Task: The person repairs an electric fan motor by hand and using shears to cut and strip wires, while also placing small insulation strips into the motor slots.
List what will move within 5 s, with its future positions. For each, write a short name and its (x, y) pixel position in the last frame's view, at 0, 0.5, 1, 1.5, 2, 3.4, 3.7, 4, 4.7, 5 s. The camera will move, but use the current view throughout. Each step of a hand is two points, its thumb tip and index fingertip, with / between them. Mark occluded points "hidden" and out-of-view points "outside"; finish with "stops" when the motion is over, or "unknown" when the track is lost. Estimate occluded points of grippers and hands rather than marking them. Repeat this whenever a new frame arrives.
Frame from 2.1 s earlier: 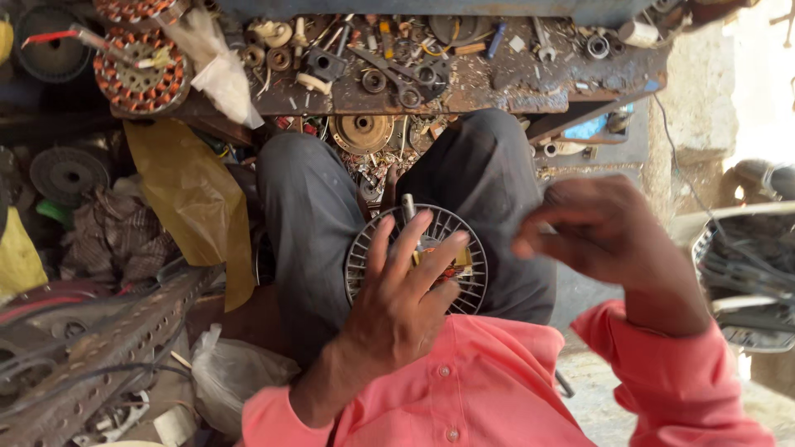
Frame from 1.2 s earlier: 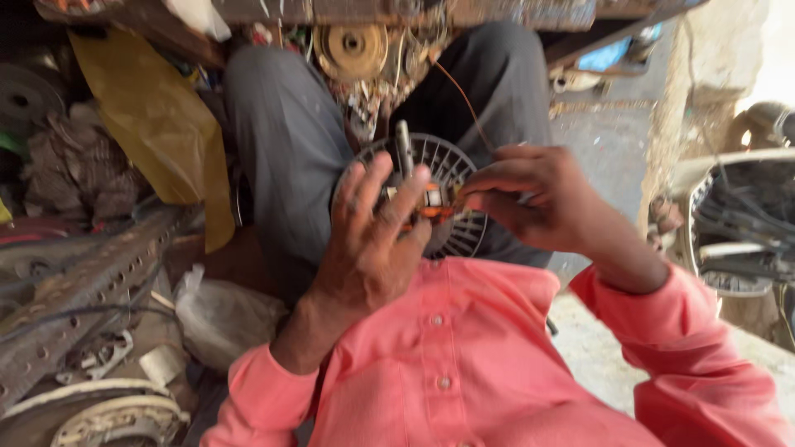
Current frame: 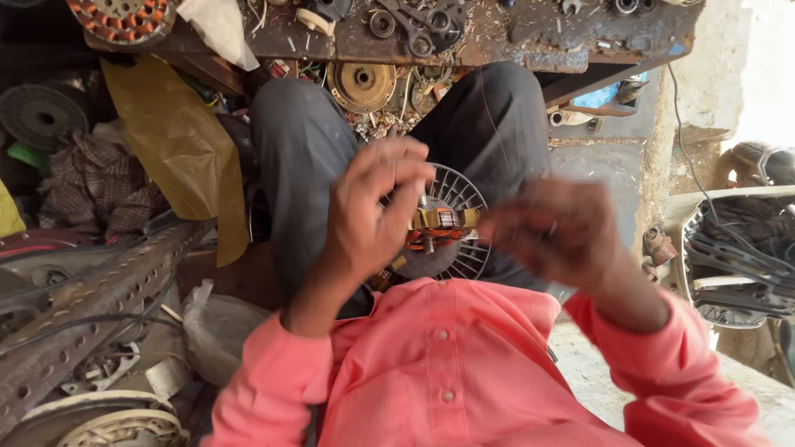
thin copper wire: (487, 109) (472, 157) (432, 143) (443, 127) hidden hidden (465, 114) (432, 156) (403, 105) (483, 101)
left hand: (419, 183)/(425, 176) (416, 236)/(441, 228) (429, 196)/(431, 188) (452, 236)/(447, 226) (466, 229)/(458, 213) (429, 191)/(430, 183) (453, 226)/(456, 195) (428, 187)/(428, 179) (444, 185)/(427, 174) (437, 235)/(448, 221)
right hand: (492, 228)/(494, 221) (488, 286)/(487, 262) (485, 310)/(468, 287) (451, 167)/(454, 156) (489, 186)/(508, 172) (455, 277)/(461, 273) (461, 166)/(459, 159) (456, 263)/(450, 264) (454, 180)/(445, 164) (486, 212)/(488, 205)

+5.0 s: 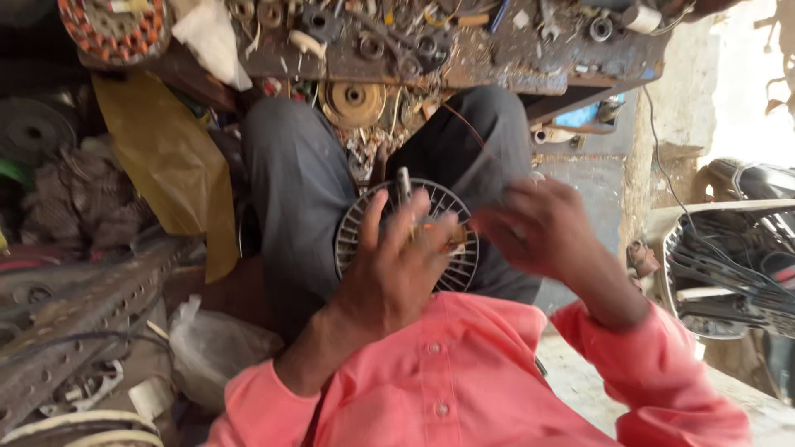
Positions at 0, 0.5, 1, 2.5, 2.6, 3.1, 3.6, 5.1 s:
thin copper wire: (470, 127) (434, 159) hidden hidden (446, 151) (458, 154) (415, 167) hidden
left hand: (431, 255)/(441, 242) (419, 220)/(421, 213) (451, 215)/(443, 210) (439, 268)/(444, 249) (442, 259)/(445, 235) (430, 263)/(435, 246) (418, 213)/(417, 207) (428, 216)/(409, 217)
right hand: (478, 231)/(480, 224) (482, 295)/(473, 283) (457, 245)/(459, 240) (493, 224)/(498, 218) (450, 206)/(449, 199) (488, 264)/(487, 255) (453, 314)/(461, 304) (424, 193)/(432, 184)

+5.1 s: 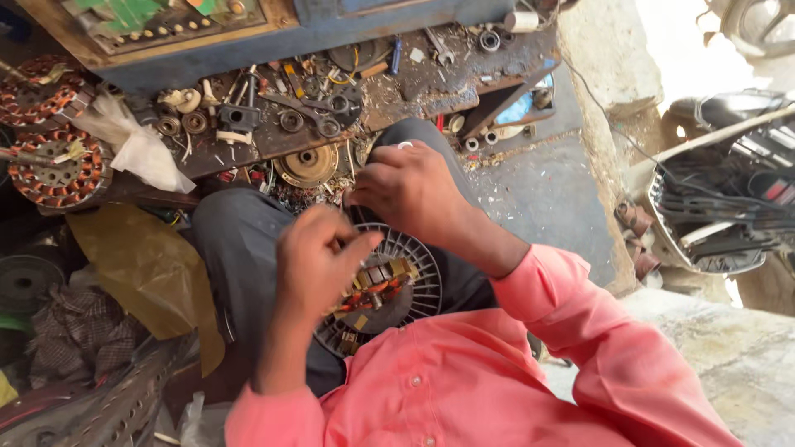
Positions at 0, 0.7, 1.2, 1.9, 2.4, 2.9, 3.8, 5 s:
thin copper wire: hidden (395, 157) hidden hidden (398, 133) (388, 145) (369, 168) (367, 184)
left hand: (370, 236)/(352, 242) (400, 278)/(394, 269) (384, 286)/(382, 270) (374, 285)/(375, 261) (377, 274)/(376, 267) (343, 236)/(344, 228) (363, 287)/(362, 281) (366, 281)/(367, 279)
right hand: (360, 215)/(365, 206) (400, 212)/(393, 208) (447, 245)/(449, 242) (409, 229)/(408, 219) (436, 264)/(434, 255) (410, 324)/(398, 305) (381, 213)/(374, 206) (389, 226)/(387, 218)

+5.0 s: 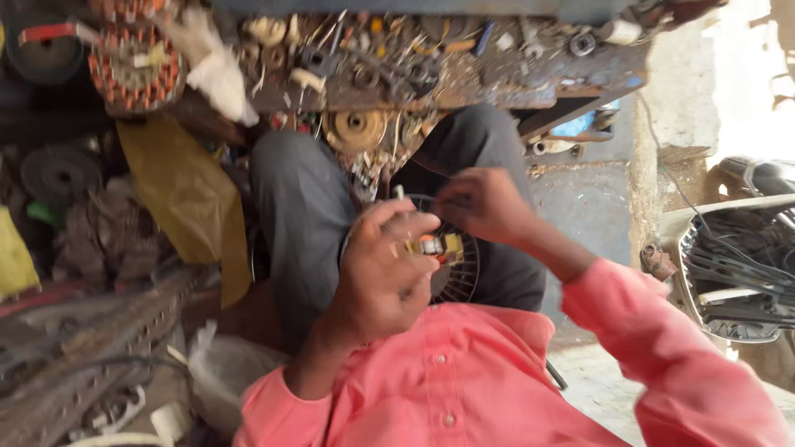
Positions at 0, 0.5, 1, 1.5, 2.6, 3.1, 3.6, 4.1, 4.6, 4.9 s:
thin copper wire: (429, 169) (422, 172) (416, 174) (410, 177) (446, 182) (443, 145) (424, 161) (405, 179) (411, 179) (415, 179)
left hand: (426, 262)/(429, 260) (430, 275)/(435, 253) (417, 229)/(421, 221) (417, 225)/(418, 219) (434, 272)/(425, 266) (438, 271)/(429, 266) (430, 273)/(428, 266) (402, 226)/(404, 218) (435, 215)/(417, 209) (433, 265)/(433, 244)
right hand: (441, 214)/(441, 206) (481, 242)/(480, 238) (466, 304)/(467, 294) (446, 271)/(452, 272) (454, 241)/(452, 232) (433, 200)/(431, 197) (483, 245)/(487, 234) (444, 292)/(449, 289) (436, 209)/(441, 197) (485, 233)/(488, 227)

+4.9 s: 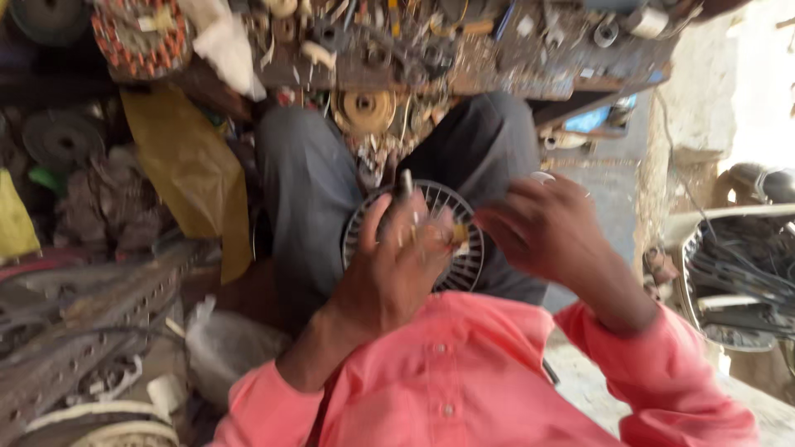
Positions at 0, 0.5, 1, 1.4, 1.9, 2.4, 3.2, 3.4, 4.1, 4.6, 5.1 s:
thin copper wire: (421, 173) (428, 173) (435, 164) (439, 159) hidden hidden (445, 173) (445, 166) (449, 139) (493, 109) (454, 140)
left hand: (436, 261)/(437, 239) (407, 215)/(415, 207) (422, 232)/(420, 221) (424, 244)/(424, 240) (438, 260)/(439, 235) (440, 252)/(433, 198) (435, 274)/(434, 261) (431, 272)/(430, 258) (434, 259)/(435, 252) (444, 257)/(441, 238) (414, 212)/(419, 205)
right hand: (490, 229)/(493, 223) (460, 299)/(460, 291) (435, 253)/(436, 246) (438, 192)/(437, 183) (469, 210)/(466, 202) (475, 276)/(472, 267) (470, 249)/(464, 242) (449, 223)/(446, 219) (441, 199)/(443, 189) (499, 225)/(503, 217) (478, 293)/(464, 285)

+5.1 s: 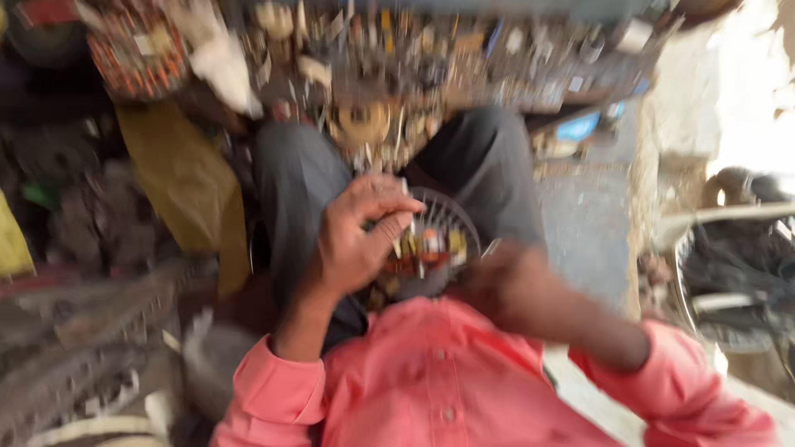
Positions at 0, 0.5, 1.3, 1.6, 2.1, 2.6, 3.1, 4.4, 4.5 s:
thin copper wire: (444, 145) (405, 178) hidden hidden hidden hidden (410, 175) (422, 175) (459, 147)
left hand: (405, 216)/(410, 209) (408, 227)/(408, 222) (427, 267)/(425, 255) (411, 198)/(404, 193) (429, 259)/(426, 252) (415, 241)/(409, 213) (409, 226)/(413, 220) (396, 225)/(400, 216) (423, 274)/(424, 259)
right hand: (472, 295)/(458, 287) (434, 279)/(436, 271) (483, 246)/(490, 243) (432, 189)/(442, 181) (436, 195)/(441, 186) (467, 295)/(462, 286) (444, 276)/(450, 275) (457, 293)/(462, 286) (480, 248)/(485, 238)

